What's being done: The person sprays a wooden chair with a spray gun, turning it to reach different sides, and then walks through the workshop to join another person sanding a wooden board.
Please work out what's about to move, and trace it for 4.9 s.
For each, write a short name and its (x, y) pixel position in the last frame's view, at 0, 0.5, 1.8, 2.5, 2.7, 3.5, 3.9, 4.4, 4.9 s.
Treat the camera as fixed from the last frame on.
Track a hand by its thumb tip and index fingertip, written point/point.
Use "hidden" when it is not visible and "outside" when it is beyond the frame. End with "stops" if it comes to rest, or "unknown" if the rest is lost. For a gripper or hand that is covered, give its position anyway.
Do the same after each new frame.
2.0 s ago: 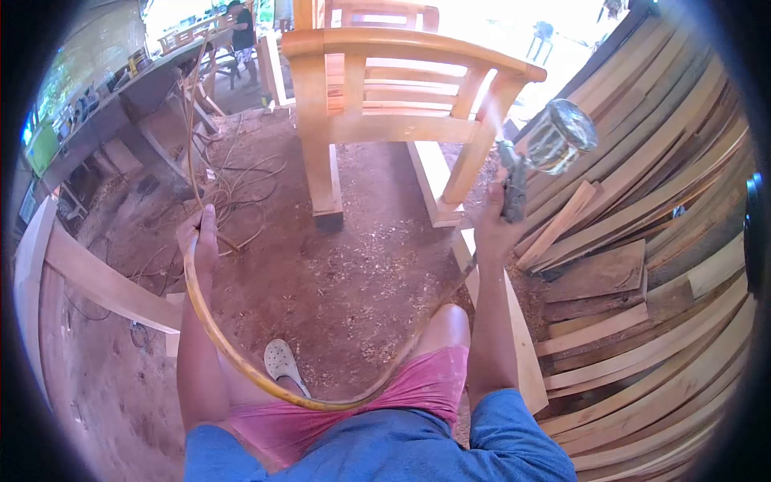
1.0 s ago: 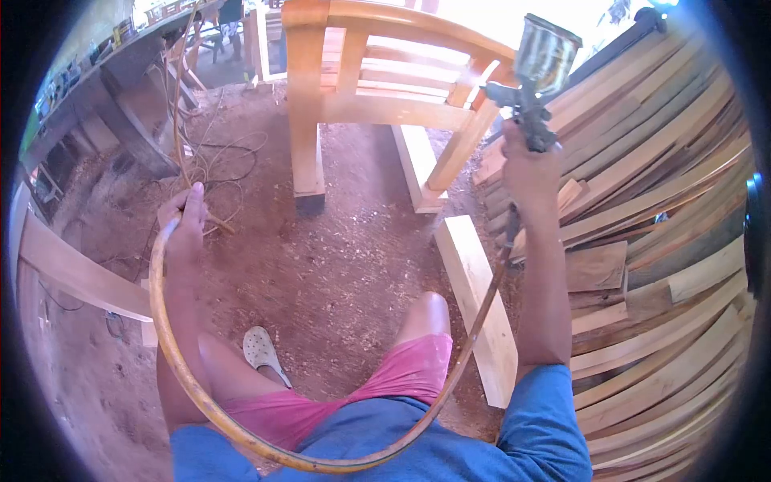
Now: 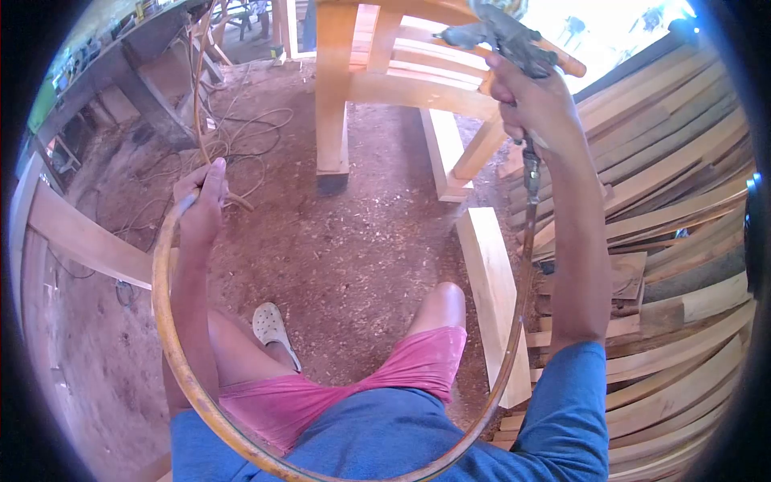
metal spray gun with paint cup: (506, 33) (563, 71) (482, 65) (538, 187) (487, 174) (429, 181) (418, 181) (452, 156) (448, 171)
yellow air hose: (193, 392) (200, 379) (178, 393) (226, 358) (242, 352) (205, 390) (200, 389) (251, 342) (236, 348)
left hand: (220, 161)/(221, 192) (230, 158)/(224, 188) (215, 163)/(215, 192) (229, 170)/(221, 198) (233, 184)/(227, 208) (209, 199)/(200, 229) (207, 195)/(203, 224) (238, 186)/(227, 208) (227, 184)/(222, 204)
right hand: (494, 59)/(495, 71) (546, 91)/(552, 108) (469, 90)/(475, 104) (510, 201)/(505, 208) (461, 201)/(458, 207) (412, 191)/(410, 205) (402, 197)/(402, 202) (444, 200)/(461, 183) (443, 207)/(447, 204)

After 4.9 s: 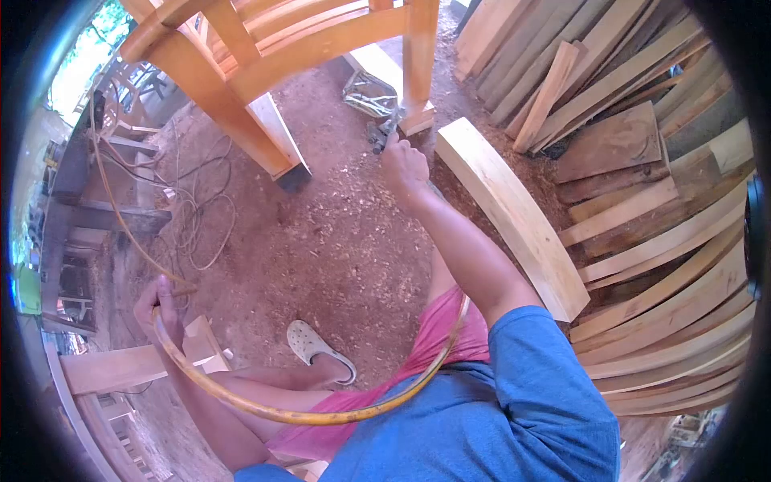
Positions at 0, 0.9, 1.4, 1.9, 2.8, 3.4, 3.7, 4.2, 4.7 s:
metal spray gun with paint cup: (378, 111) (441, 78) (506, 143) (567, 103) (403, 76) (292, 125) (303, 115) (331, 94) (274, 153)
yellow air hose: (247, 406) (246, 406) (252, 428) (265, 452) (235, 454) (284, 386) (270, 387) (267, 406) (283, 383)
left hand: (160, 277)/(172, 292) (154, 275)/(164, 297) (147, 278)/(160, 301) (141, 280)/(154, 302) (142, 282)/(154, 307) (176, 284)/(176, 308) (171, 283)/(171, 309) (163, 286)/(164, 314) (153, 285)/(159, 314)
right hand: (394, 151)/(398, 145) (433, 127)/(437, 113) (481, 150)/(476, 159) (551, 115)/(537, 107) (363, 166)/(367, 118) (298, 206)/(292, 175) (299, 192)/(299, 162) (315, 180)/(320, 148) (311, 214)/(300, 197)

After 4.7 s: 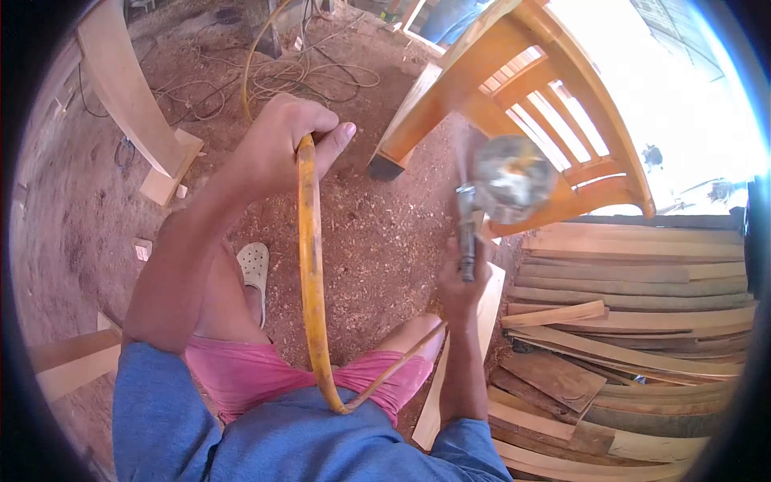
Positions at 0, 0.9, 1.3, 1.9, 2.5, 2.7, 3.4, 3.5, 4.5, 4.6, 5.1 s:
metal spray gun with paint cup: (492, 199) (472, 214) (422, 215) (449, 116) hidden hidden hidden hidden outside outside outside
yellow air hose: (316, 325) (338, 305) (374, 275) (212, 222) hidden hidden hidden hidden hidden outside outside
left hand: (351, 130)/(306, 145) (360, 145)/(323, 151) (401, 143)/(363, 147) (296, 111)/(294, 125) unknown
right hand: (456, 248)/(468, 235) (445, 251)/(456, 238) (402, 257)/(411, 241) (434, 163)/(449, 133) unknown

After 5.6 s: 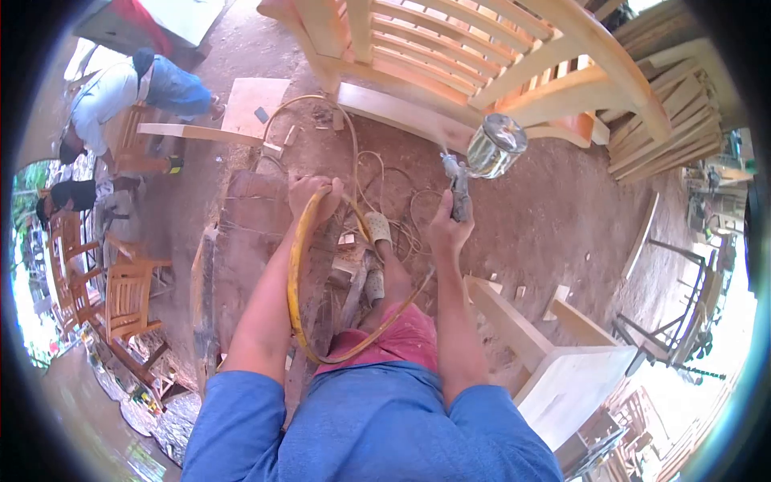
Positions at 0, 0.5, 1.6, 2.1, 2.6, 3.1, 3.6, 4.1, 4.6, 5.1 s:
metal spray gun with paint cup: (477, 164) (523, 207) (363, 109) (348, 117) (343, 114) (363, 127) (371, 132) (262, 174) (298, 106) (321, 115)
yellow air hose: (296, 323) (294, 316) (335, 286) (382, 251) (384, 248) (376, 270) (357, 287) (337, 295) (324, 267) (321, 270)
right hand: (448, 192)/(451, 189) (487, 222)/(491, 221) (372, 150)/(375, 128) (378, 138)/(367, 120) (373, 133)/(365, 118) (395, 151)/(383, 128) (423, 159)/(404, 125) (340, 175)/(314, 137) (349, 139)/(341, 116) (363, 158)/(360, 132)

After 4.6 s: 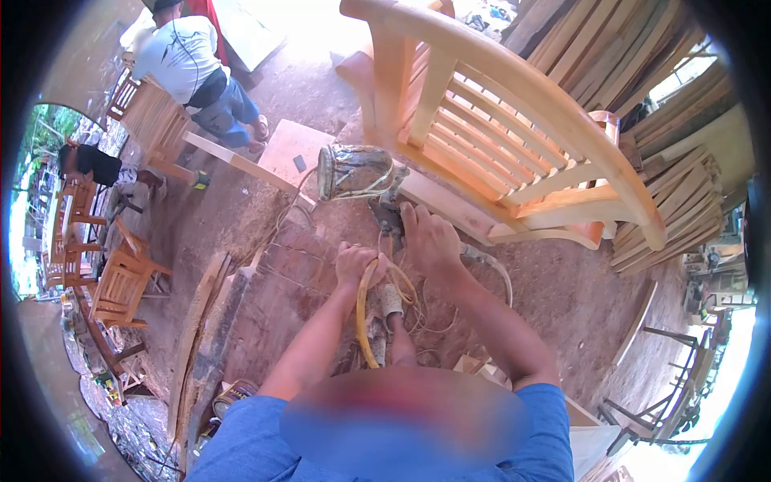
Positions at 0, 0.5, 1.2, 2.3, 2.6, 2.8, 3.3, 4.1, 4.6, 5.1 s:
metal spray gun with paint cup: (373, 187) (391, 200) (548, 330) (492, 302) (561, 157) (704, 273) (665, 420) (545, 323) (574, 363) (546, 370)
yellow air hose: (363, 331) (356, 333) (350, 354) (350, 372) (354, 385) (354, 395) (360, 405) (374, 371) (368, 375) (359, 380)
right hand: (412, 229)/(409, 207) (419, 247)/(420, 223) (504, 335)/(521, 333) (453, 324)/(461, 320) (500, 280)/(509, 257) (628, 334)/(629, 322) (615, 433)/(615, 427) (521, 360)/(531, 349) (537, 386)/(549, 383) (503, 402)/(531, 391)

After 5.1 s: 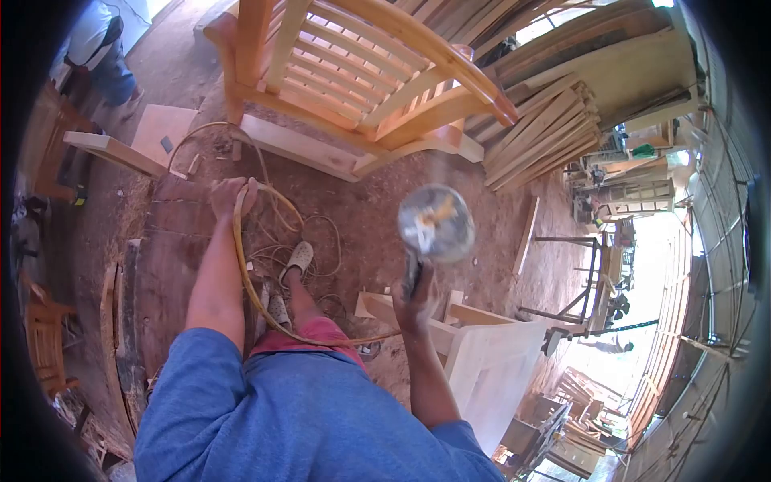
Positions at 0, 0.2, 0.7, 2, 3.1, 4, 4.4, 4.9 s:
metal spray gun with paint cup: (429, 235) (395, 194) (368, 152) (394, 191) (373, 128) (392, 171) (371, 157) (368, 163)
yellow air hose: (257, 304) (255, 304) (244, 291) (259, 275) (242, 285) (255, 308) (244, 305) (239, 306)
left hand: (252, 179)/(246, 190) (252, 179)/(246, 190) (255, 182)/(247, 191) (253, 181)/(246, 191) (267, 191)/(260, 200) (251, 180)/(245, 189) stops
right hand: (401, 280)/(422, 257) (381, 250)/(397, 226) (365, 195)/(372, 183) (398, 235)/(407, 219) (368, 205)/(385, 180) (370, 204)/(373, 198) (350, 185)/(352, 184) (345, 187)/(348, 187)

